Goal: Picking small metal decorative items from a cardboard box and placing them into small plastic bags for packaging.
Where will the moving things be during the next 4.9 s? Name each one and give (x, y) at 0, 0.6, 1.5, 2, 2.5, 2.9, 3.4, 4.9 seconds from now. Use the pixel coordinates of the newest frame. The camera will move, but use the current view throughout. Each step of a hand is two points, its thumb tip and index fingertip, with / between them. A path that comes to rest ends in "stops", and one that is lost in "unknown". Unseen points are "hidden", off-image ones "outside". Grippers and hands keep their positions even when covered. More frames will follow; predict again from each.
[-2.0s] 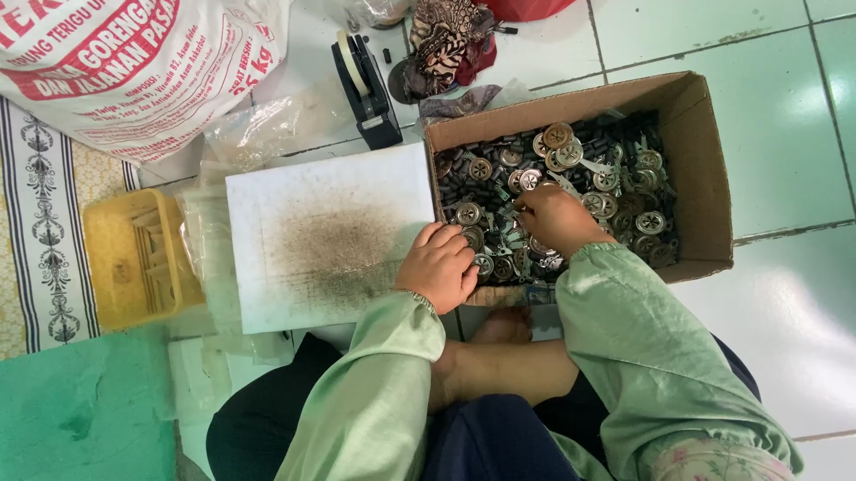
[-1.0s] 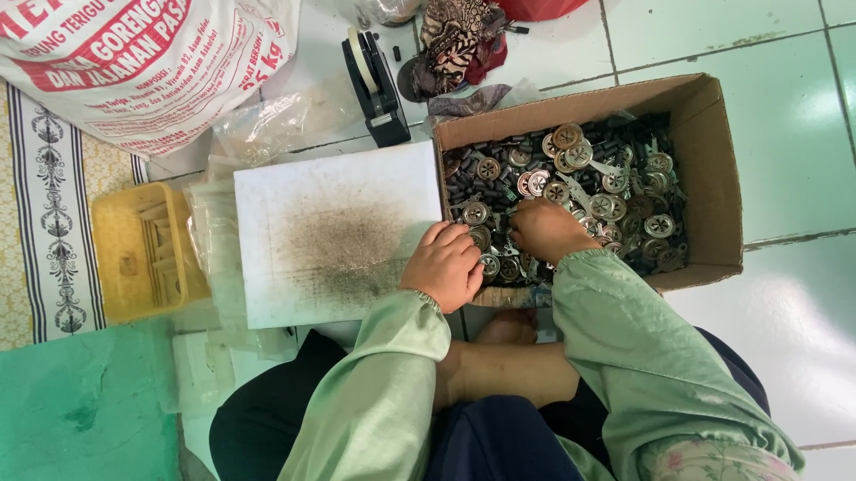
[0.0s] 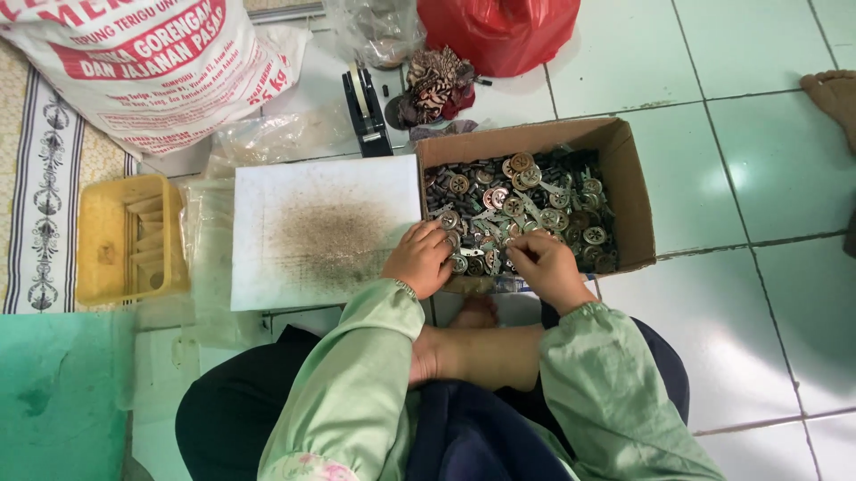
small flat oval metal tag: hidden (439, 338) (369, 219) (369, 200) (367, 192) (369, 186) (381, 186) (385, 217)
small flat oval metal tag: (508, 244) (462, 232) (393, 213) (400, 201) (391, 210) (390, 206) hidden (389, 224)
left hand: (454, 259)/(447, 251) (438, 339)/(437, 328) (370, 221)/(370, 219) (366, 208)/(364, 205) (360, 203)/(366, 194) (374, 198)/(375, 190) (379, 205)/(382, 195) (497, 270)/(500, 260)
right hand: (514, 251)/(511, 249) (447, 332)/(441, 331) (395, 222)/(388, 217) (401, 206)/(388, 201) (390, 223)/(381, 209) (393, 209)/(388, 191) (389, 201)/(384, 177) (510, 242)/(509, 234)

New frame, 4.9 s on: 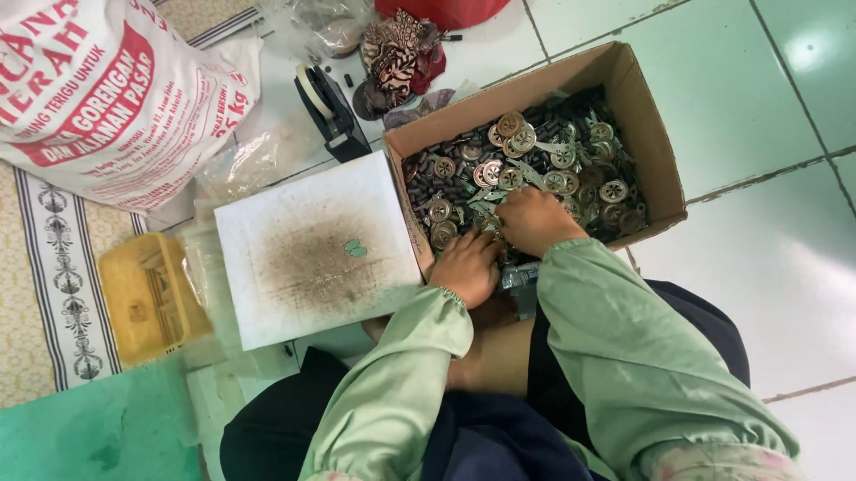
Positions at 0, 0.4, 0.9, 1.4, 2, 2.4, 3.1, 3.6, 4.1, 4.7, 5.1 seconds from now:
small flat oval metal tag: hidden hidden hidden hidden hidden hidden hidden hidden (442, 234) (362, 251) (354, 251)
small flat oval metal tag: hidden hidden hidden hidden hidden hidden hidden hidden (455, 218) (373, 245) (366, 248)
left hand: (494, 263)/(498, 248) (489, 261)/(490, 252) (484, 255)/(484, 244) (464, 239)/(465, 231) (472, 236)/(465, 232) (478, 241)/(468, 236) (483, 245)/(476, 234) (483, 243)/(481, 231) (439, 240)/(435, 230) (354, 256)/(349, 253) (352, 251)/(342, 247)
right hand: (507, 223)/(505, 214) (535, 215)/(532, 189) (512, 206)/(503, 205) (514, 213)/(515, 207) (504, 211)/(507, 215) (503, 206)/(506, 212) (502, 205)/(502, 201) (500, 207)/(501, 202) (463, 225)/(459, 215) (383, 258)/(376, 242) (376, 257)/(372, 242)

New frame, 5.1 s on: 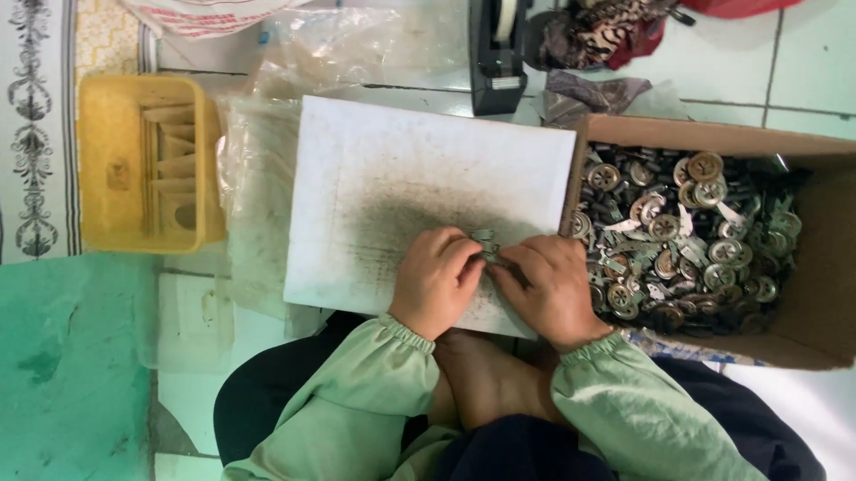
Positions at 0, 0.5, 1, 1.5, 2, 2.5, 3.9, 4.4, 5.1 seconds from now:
small flat oval metal tag: (480, 254) (481, 277) stops
small flat oval metal tag: (494, 254) (499, 283) stops
small flat oval metal tag: hidden hidden hidden hidden hidden (529, 308) (477, 300) stops
left hand: (482, 257)/(478, 251) (621, 319)/(616, 313) (581, 255)/(582, 253) (573, 251)/(572, 248) (595, 260)/(590, 255) (524, 313)/(522, 315) (639, 303)/(638, 293) (614, 278)/(622, 248) (604, 273)/(601, 262)
right hand: (494, 265)/(502, 249) (636, 284)/(630, 264) (636, 257)/(639, 254) (640, 258)/(639, 253) (654, 265)/(646, 258) (594, 287)/(589, 270) (722, 278)/(713, 261) (646, 266)/(643, 257) (657, 259)/(656, 254)

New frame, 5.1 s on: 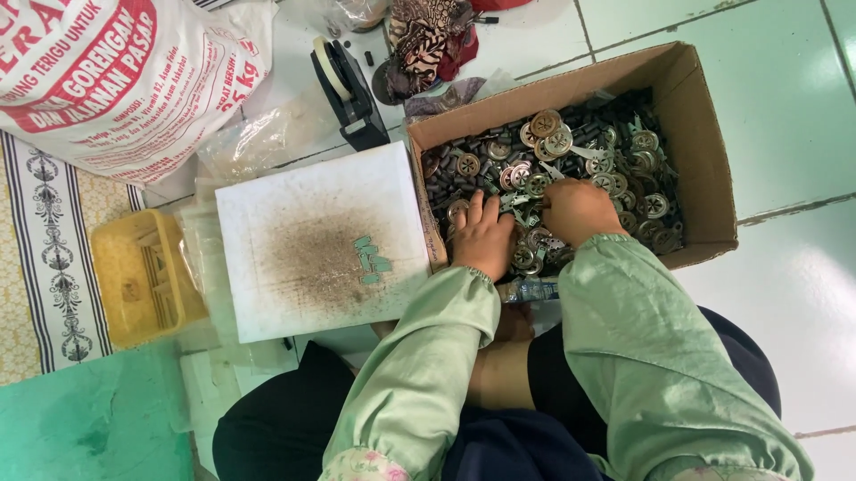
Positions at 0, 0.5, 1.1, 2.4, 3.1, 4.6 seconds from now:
small flat oval metal tag: hidden hidden hidden (337, 319) (325, 277) (346, 289)
left hand: (511, 235)/(505, 227) (517, 222)/(516, 207) (509, 222)/(505, 224) (360, 302)/(357, 303) (346, 272)/(349, 270) (507, 255)/(493, 245)
right hand: (550, 208)/(552, 205) (535, 220)/(532, 216) (547, 212)/(552, 207) (468, 259)/(466, 252) (376, 262)/(364, 260) (526, 234)/(541, 223)

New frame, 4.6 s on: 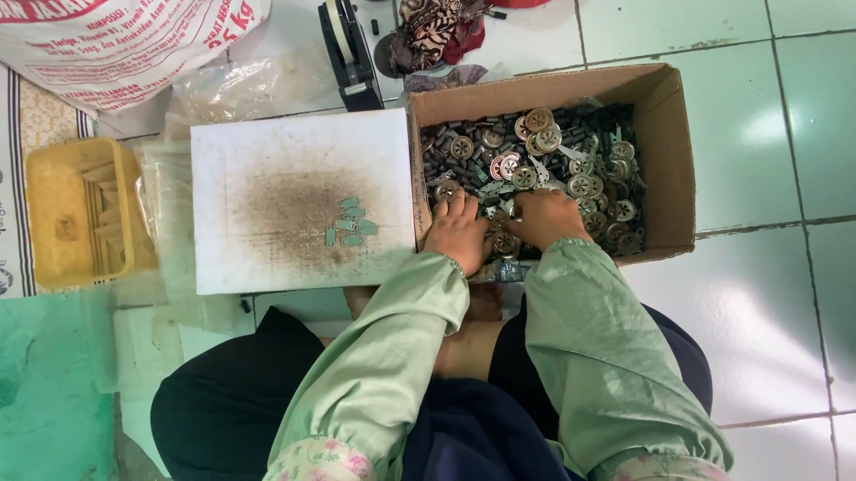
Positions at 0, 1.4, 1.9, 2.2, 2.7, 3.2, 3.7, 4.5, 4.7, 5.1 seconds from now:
left hand: (489, 241)/(476, 231) (498, 244)/(496, 194) (497, 247)/(496, 196) (492, 252)/(495, 202) (480, 250)/(487, 221) (491, 254)/(488, 220) (493, 260)/(499, 232) (501, 238)/(497, 223) (511, 230)/(502, 224) (494, 240)/(492, 231)
right hand: (508, 224)/(523, 215) (527, 200)/(548, 185) (559, 193)/(581, 181) (499, 209)/(512, 197) (589, 194)/(583, 171) (556, 217)/(552, 220) (548, 209)/(546, 217) (529, 224)/(523, 231) (526, 217)/(518, 220) (556, 197)/(540, 191)

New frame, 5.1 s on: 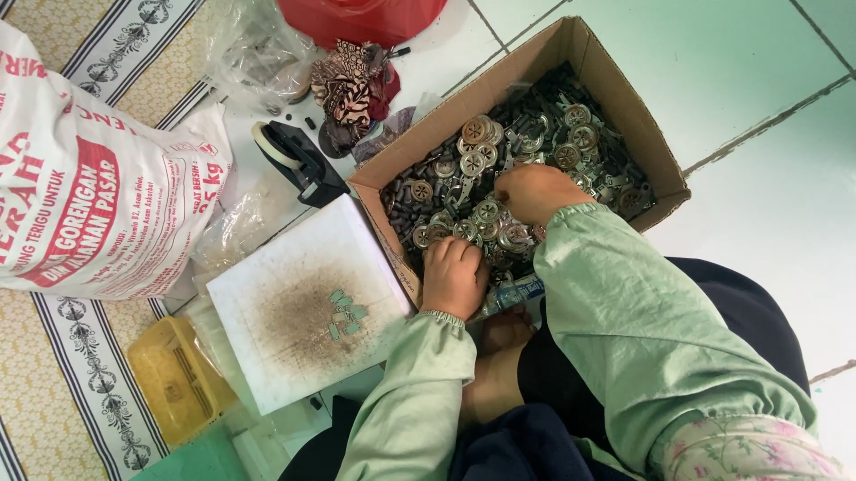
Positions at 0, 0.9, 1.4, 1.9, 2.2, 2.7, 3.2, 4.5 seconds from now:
small flat oval metal tag: hidden hidden (458, 266) (374, 345) (359, 336) (360, 342) stops
left hand: (483, 262)/(477, 256) (476, 258)/(474, 257) (457, 305)/(453, 310) (375, 341)/(373, 341) (375, 328)/(367, 324) (397, 336)/(390, 332) (503, 289)/(499, 279) (516, 250)/(508, 235)
right hand: (514, 196)/(500, 197) (500, 203)/(498, 197) (480, 254)/(468, 245) (396, 315)/(390, 312) (383, 314)/(372, 311) (430, 317)/(415, 308) (606, 146)/(596, 132) (533, 228)/(530, 224)

